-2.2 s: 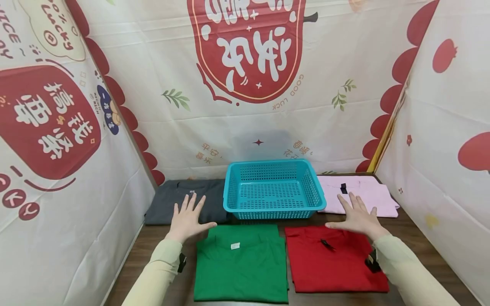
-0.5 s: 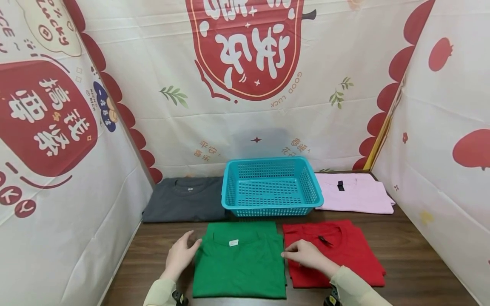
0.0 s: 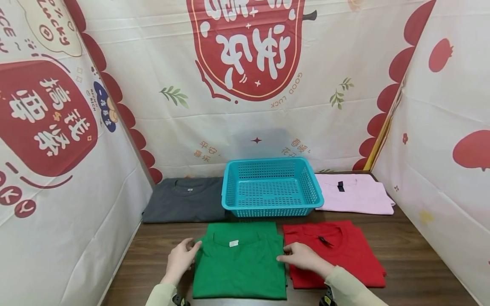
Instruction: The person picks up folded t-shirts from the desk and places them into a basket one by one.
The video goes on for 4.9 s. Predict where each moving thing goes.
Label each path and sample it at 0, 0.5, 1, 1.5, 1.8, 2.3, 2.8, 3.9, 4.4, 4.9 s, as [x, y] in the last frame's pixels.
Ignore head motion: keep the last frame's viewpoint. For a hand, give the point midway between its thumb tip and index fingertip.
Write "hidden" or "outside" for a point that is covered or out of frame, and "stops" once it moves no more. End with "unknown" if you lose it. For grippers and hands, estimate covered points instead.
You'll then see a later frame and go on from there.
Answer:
left hand: [205, 240] [211, 243] [215, 245] [213, 243] [217, 246] [219, 250] [219, 249] [217, 246] [217, 244] [214, 243]
right hand: [288, 255] [286, 259] [286, 254] [285, 252] [284, 252] [279, 248] [278, 248] [282, 246] stops

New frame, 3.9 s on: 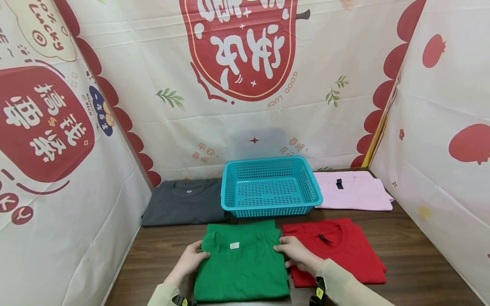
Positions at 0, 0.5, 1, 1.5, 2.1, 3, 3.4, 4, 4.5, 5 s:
green folded t-shirt: [242, 261] [241, 259] [240, 260] [239, 258] [241, 253] [250, 237] [256, 231] [260, 223] [265, 217] [268, 208]
left hand: [217, 248] [217, 245] [214, 244] [213, 240] [215, 234] [224, 219] [229, 214] [232, 209] [237, 202] [242, 194]
right hand: [282, 245] [283, 243] [283, 242] [280, 242] [282, 238] [294, 222] [298, 216] [301, 207] [306, 201] [309, 192]

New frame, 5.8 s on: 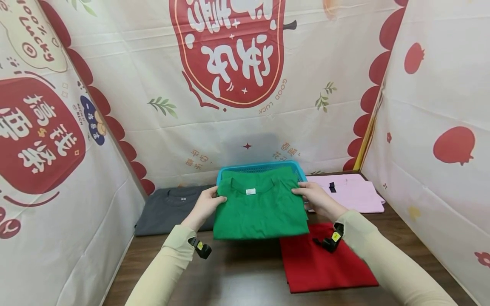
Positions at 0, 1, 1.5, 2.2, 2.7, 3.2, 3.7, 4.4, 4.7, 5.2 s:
green folded t-shirt: [260, 204] [260, 199] [263, 197] [262, 193] [263, 191] [263, 191] [263, 188] [262, 185] [262, 184] [262, 189]
left hand: [234, 192] [236, 188] [239, 186] [239, 184] [239, 180] [238, 177] [239, 174] [236, 171] [237, 170] [239, 175]
right hand: [301, 185] [300, 181] [302, 180] [301, 176] [300, 174] [301, 174] [301, 172] [298, 168] [298, 169] [296, 174]

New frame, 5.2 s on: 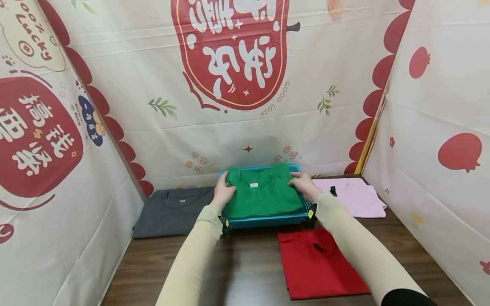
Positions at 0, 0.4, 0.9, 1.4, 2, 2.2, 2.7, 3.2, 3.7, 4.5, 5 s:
green folded t-shirt: [263, 192] [262, 193] [261, 194] [261, 197] [261, 201] stops
left hand: [239, 178] [245, 187] [246, 190] [248, 193] [249, 198] [248, 197] [241, 206] [237, 248] [266, 254] [283, 257] [288, 258]

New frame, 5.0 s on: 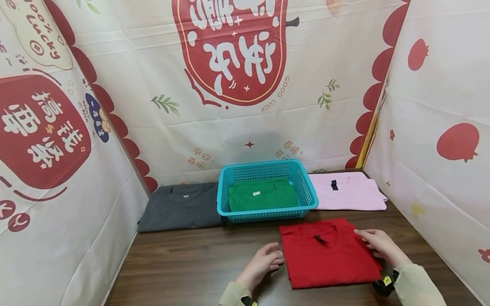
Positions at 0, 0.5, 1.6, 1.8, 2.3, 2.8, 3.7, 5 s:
red folded t-shirt: [328, 253] [328, 253] [327, 254] [327, 255] [328, 257] [329, 256] [327, 258] [295, 256]
left hand: [288, 249] [289, 245] [288, 243] [289, 243] [292, 244] [297, 248] [294, 252] [265, 249]
right hand: [366, 232] [361, 234] [358, 236] [358, 237] [360, 239] [362, 237] [358, 240] [327, 239]

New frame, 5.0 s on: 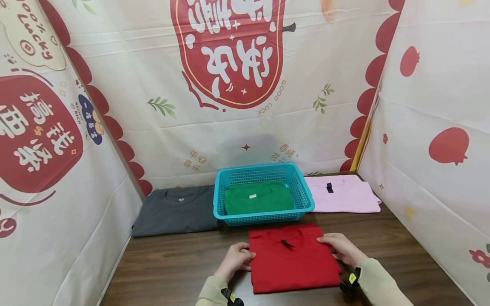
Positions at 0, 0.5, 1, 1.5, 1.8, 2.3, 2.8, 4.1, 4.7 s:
red folded t-shirt: [292, 258] [282, 259] [277, 259] [277, 259] [277, 259] [277, 260] [278, 255] [272, 227] [270, 215]
left hand: [262, 252] [252, 252] [247, 252] [247, 253] [247, 253] [248, 253] [246, 246] [236, 220] [236, 211]
right hand: [324, 240] [314, 240] [308, 241] [310, 241] [309, 242] [309, 245] [310, 238] [305, 207] [302, 195]

